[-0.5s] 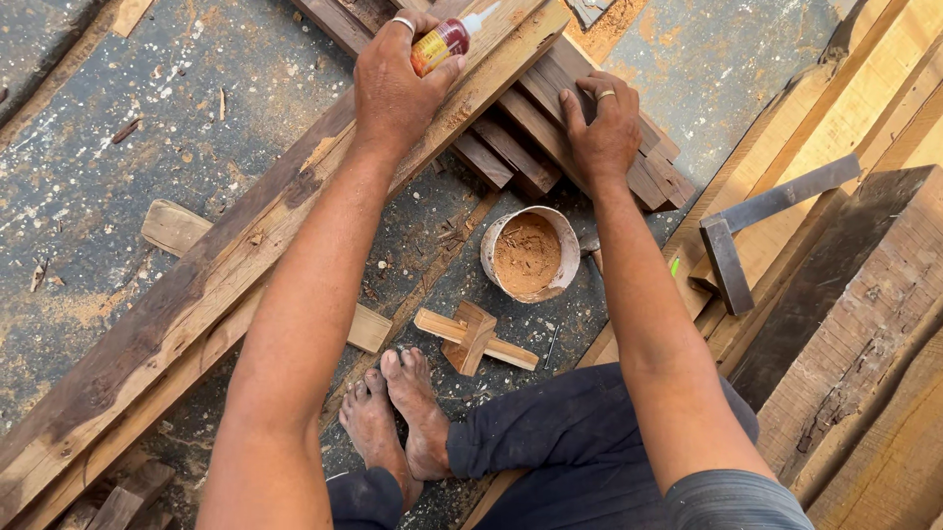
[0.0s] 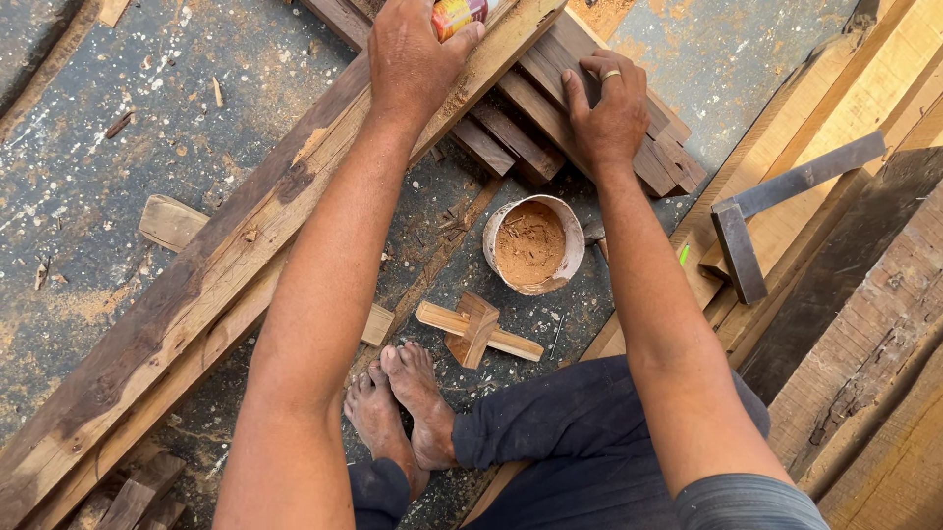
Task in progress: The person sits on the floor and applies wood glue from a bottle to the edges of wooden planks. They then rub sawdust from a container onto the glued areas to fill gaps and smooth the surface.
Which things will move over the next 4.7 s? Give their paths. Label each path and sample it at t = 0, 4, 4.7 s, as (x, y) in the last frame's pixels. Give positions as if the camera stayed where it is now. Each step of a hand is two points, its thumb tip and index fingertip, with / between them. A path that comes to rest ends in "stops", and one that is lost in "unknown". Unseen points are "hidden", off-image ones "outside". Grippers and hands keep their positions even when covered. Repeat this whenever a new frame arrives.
glue bottle with white nozzle: (458, 13) hidden (184, 264)
left hand: (480, 27)/(443, 3) (433, 28)/(429, 23) (212, 288)/(183, 246)
right hand: (566, 76)/(585, 68) (566, 76)/(584, 70) (526, 112)/(551, 88)

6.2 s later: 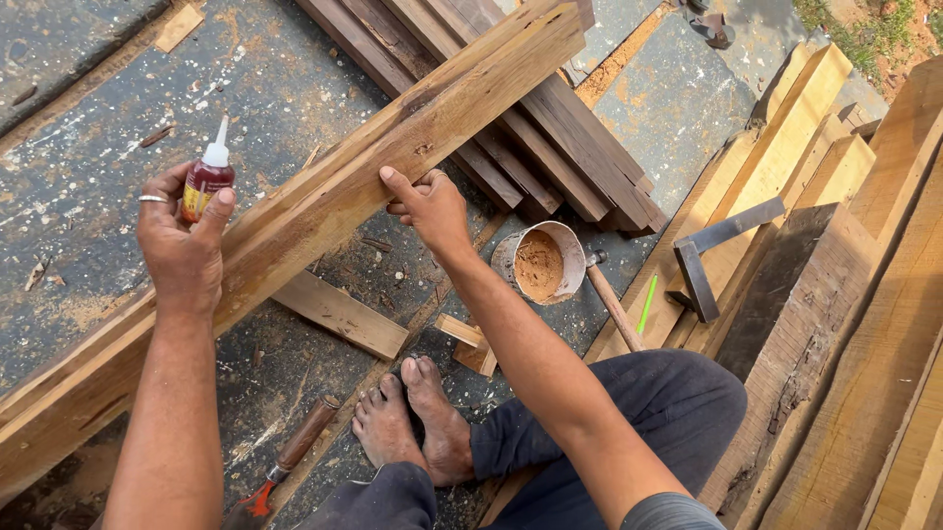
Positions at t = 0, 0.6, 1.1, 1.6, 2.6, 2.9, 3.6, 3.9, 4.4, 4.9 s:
glue bottle with white nozzle: (208, 185) (197, 173) (253, 240) (249, 241) (242, 236) (246, 233) (249, 232) (329, 172) (619, 152) (630, 81)
long rebated wooden beam: (287, 233) (267, 240) (290, 254) (313, 240) (313, 240) (313, 240) (313, 240) (313, 240) (313, 240) (321, 225)
left hand: (227, 190)/(195, 169) (217, 175)/(186, 159) (276, 238)/(234, 224) (275, 235)/(238, 226) (264, 239)/(228, 227) (268, 238)/(231, 226) (272, 234)/(236, 221) (349, 195)/(321, 163) (609, 173)/(578, 140) (429, 211)/(399, 108)
right hand: (386, 170)/(402, 183) (376, 169)/(399, 184) (401, 203)/(406, 207) (440, 232)/(445, 237) (565, 99)/(560, 72) (555, 123)/(539, 112) (562, 140)/(553, 137) (575, 207)/(572, 203) (653, 166)/(623, 138) (644, 89)/(628, 94)

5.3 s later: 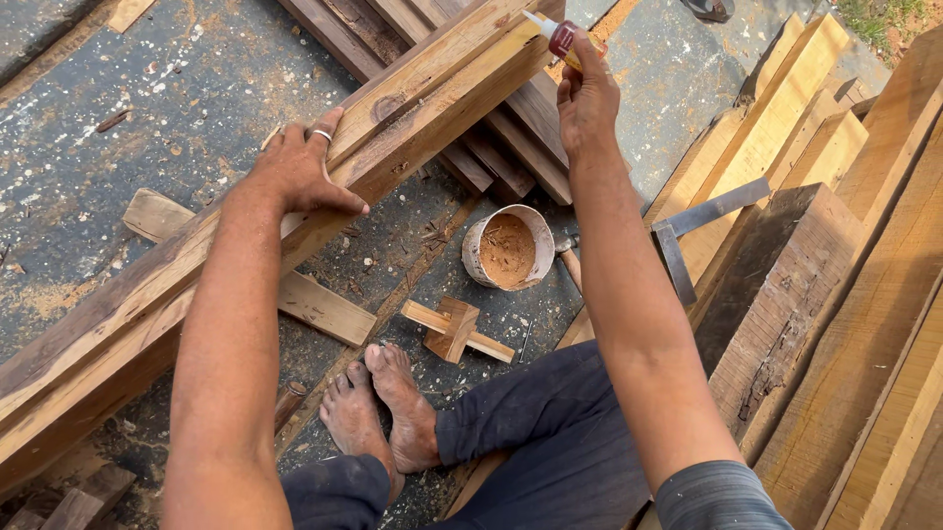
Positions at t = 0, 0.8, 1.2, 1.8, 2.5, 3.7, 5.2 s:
glue bottle with white nozzle: (567, 41) (560, 40) (560, 39) (561, 35) (559, 38) (570, 74) (484, 211)
long rebated wooden beam: (273, 233) (273, 238) (272, 239) (271, 239) (272, 237) (274, 242) (232, 238)
left hand: (364, 217)/(331, 110) (366, 217)/(335, 113) (367, 217)/(334, 112) (368, 215)/(336, 110) (368, 215)/(336, 110) (369, 219)/(340, 113) (492, 242)/(477, 198)
right hand: (583, 37)/(578, 44) (560, 30)/(564, 36) (557, 31)/(562, 38) (559, 27)/(564, 36) (556, 31)/(562, 38) (580, 73)/(576, 78) (485, 232)/(488, 194)

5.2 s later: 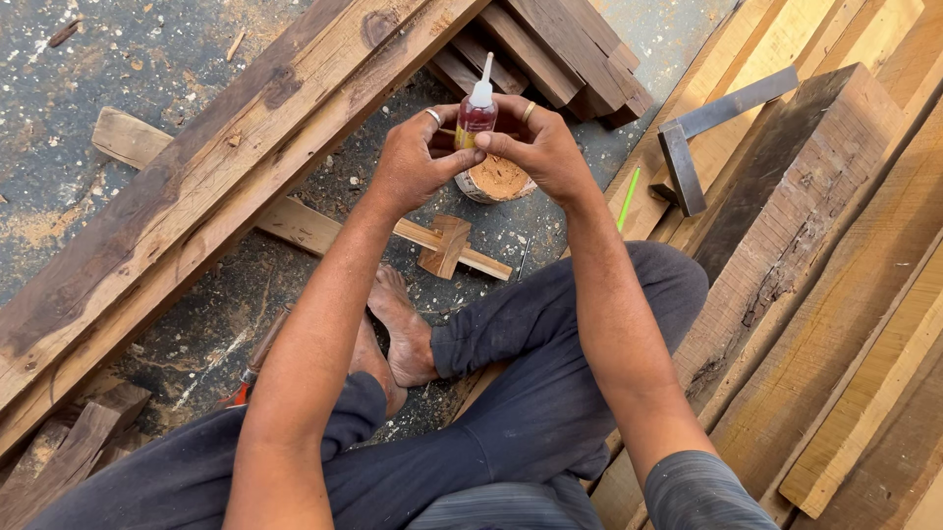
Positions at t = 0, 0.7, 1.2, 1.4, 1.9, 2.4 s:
glue bottle with white nozzle: (476, 119) (425, 192) (435, 203) stops
left hand: (485, 151)/(469, 106) (431, 216)/(431, 185) (422, 218)/(434, 200) (415, 217)/(429, 196) (396, 154)/(386, 130) (292, 136)/(334, 92)
right hand: (477, 141)/(480, 102) (501, 168)/(502, 166) (485, 184)/(492, 176) (486, 183)/(490, 174) stops

